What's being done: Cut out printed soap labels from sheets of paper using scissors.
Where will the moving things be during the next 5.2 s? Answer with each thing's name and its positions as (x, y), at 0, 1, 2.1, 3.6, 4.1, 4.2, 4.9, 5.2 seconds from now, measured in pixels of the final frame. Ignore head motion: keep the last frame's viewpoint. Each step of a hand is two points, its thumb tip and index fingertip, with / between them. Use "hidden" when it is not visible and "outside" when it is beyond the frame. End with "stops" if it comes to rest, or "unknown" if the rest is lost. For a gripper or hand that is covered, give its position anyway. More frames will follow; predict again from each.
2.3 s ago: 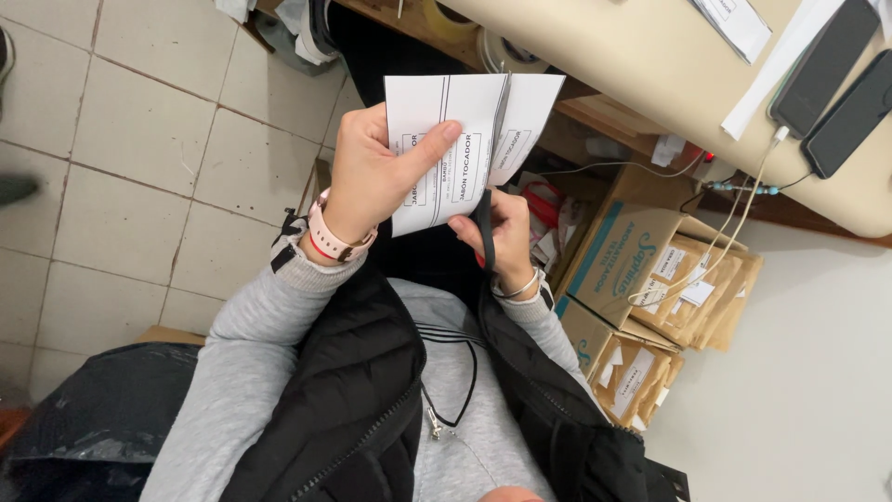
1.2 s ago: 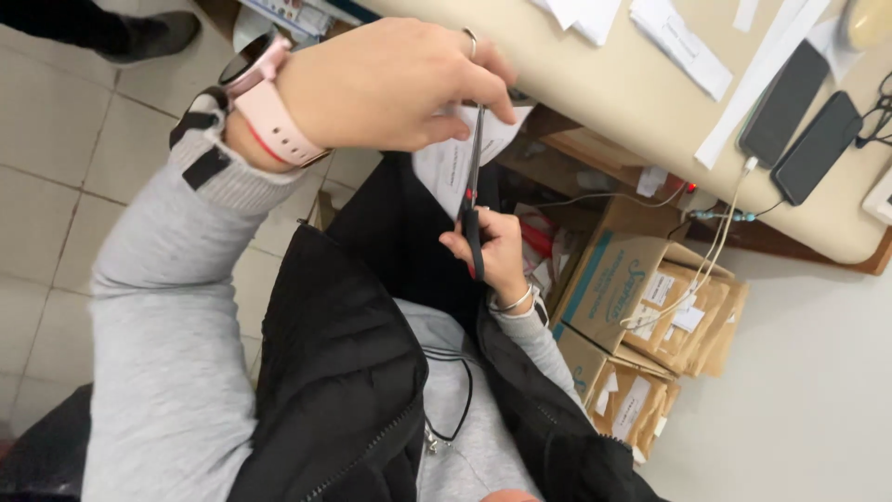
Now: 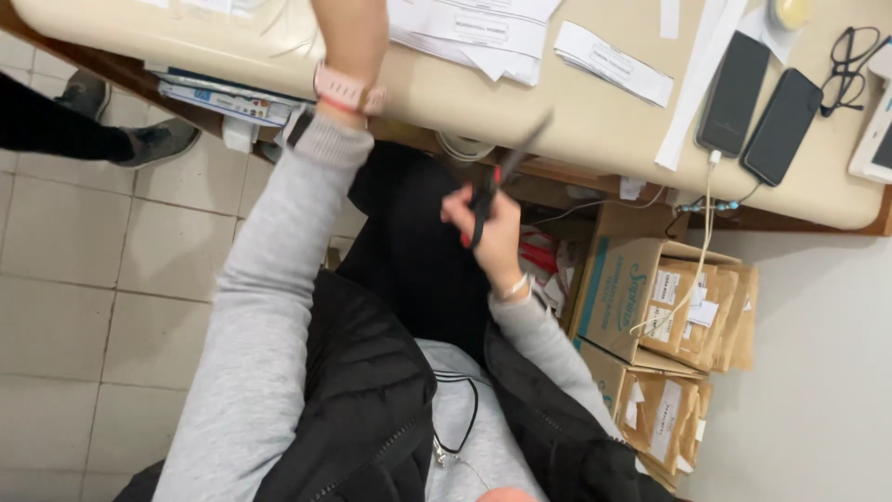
black and red scissors: (498, 177) (280, 161) (298, 166) (303, 155) (306, 151) (307, 151) (301, 147) (299, 153)
printed soap label strip: hidden (105, 57) (111, 71) (164, 78) (172, 79) (174, 78) (148, 86) (154, 93)
right hand: (447, 197)/(454, 196) (286, 240)/(295, 195) (303, 237)/(315, 217) (300, 220)/(317, 209) (301, 213)/(314, 203) (301, 210)/(314, 200) (294, 207)/(313, 199) (296, 216)/(312, 205)

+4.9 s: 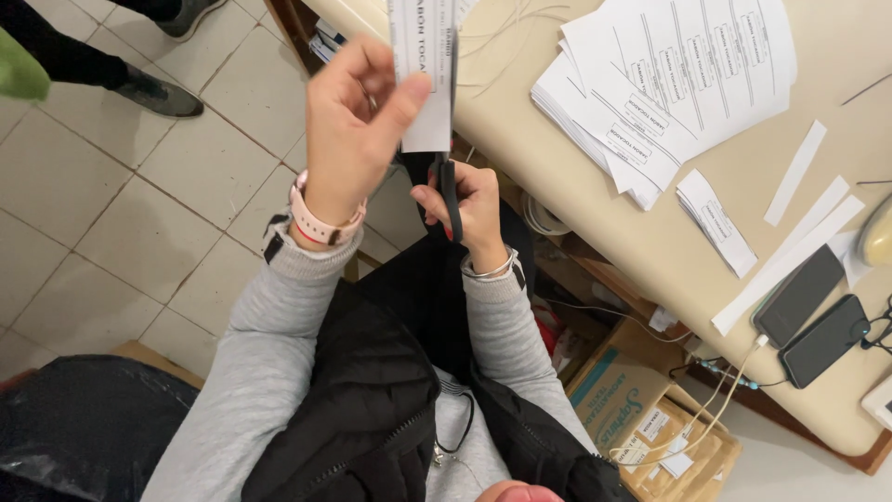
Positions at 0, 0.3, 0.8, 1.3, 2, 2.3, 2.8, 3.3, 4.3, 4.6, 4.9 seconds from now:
black and red scissors: (447, 146) (446, 150) (449, 151) (448, 146) (457, 148) (459, 148) (465, 145) (467, 141) (497, 96) (517, 60) (518, 58)
printed soap label strip: (424, 53) (417, 59) (427, 72) (428, 78) (436, 97) (443, 100) (454, 104) (458, 105) (491, 56) (510, 16) (488, 6)
left hand: (420, 76)/(408, 77) (421, 44)/(407, 57) (432, 63)/(418, 81) (435, 64)/(423, 78) (441, 82)/(428, 95) (449, 96)/(437, 106) (457, 100)/(439, 115) (461, 100)/(443, 116) (502, 46)/(482, 60) (521, 6)/(500, 18) outside
right hand: (415, 190)/(430, 191) (415, 198)/(428, 196) (417, 195)/(429, 193) (416, 190)/(429, 191) (421, 185)/(424, 181) (427, 187)/(428, 179) (430, 178)/(431, 173) (431, 175)/(432, 170) (463, 128)/(461, 142) (493, 88)/(477, 122) (496, 99)/(477, 124)

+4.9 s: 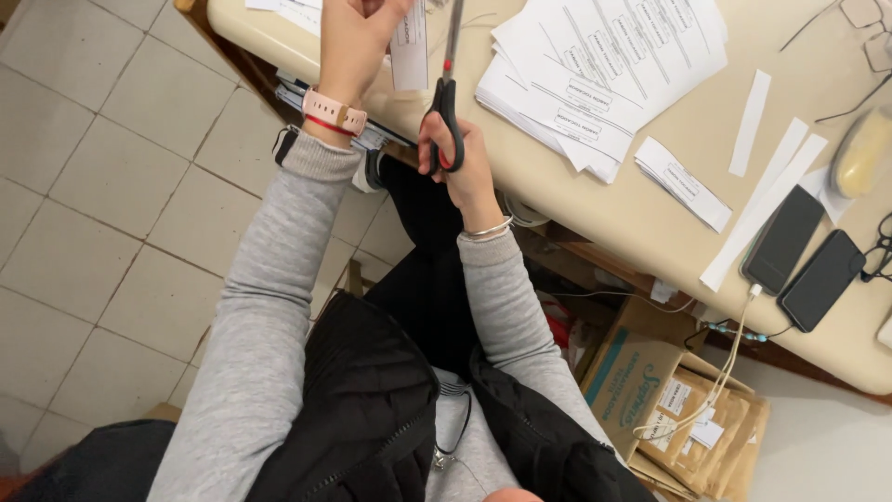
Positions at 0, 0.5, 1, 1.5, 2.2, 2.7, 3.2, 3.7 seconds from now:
black and red scissors: (447, 70) (490, 92) (484, 91) (411, 148) (423, 149) (425, 145) stops
printed soap label strip: (408, 28) (368, 75) (357, 144) (370, 81) (393, 98) (399, 105) (398, 112) (406, 118)
left hand: outside/(399, 12) (359, 65)/(364, 61) (351, 135)/(354, 108) (363, 63)/(359, 64) (387, 88)/(387, 98) (389, 96)/(389, 110) (390, 105)/(390, 115) (399, 115)/(397, 125)
right hand: (434, 113)/(424, 139) (419, 128)/(430, 123) (422, 129)/(426, 125) (386, 198)/(392, 187) (392, 186)/(394, 176) (397, 186)/(399, 179) (402, 185)/(402, 182) (405, 177)/(403, 179)

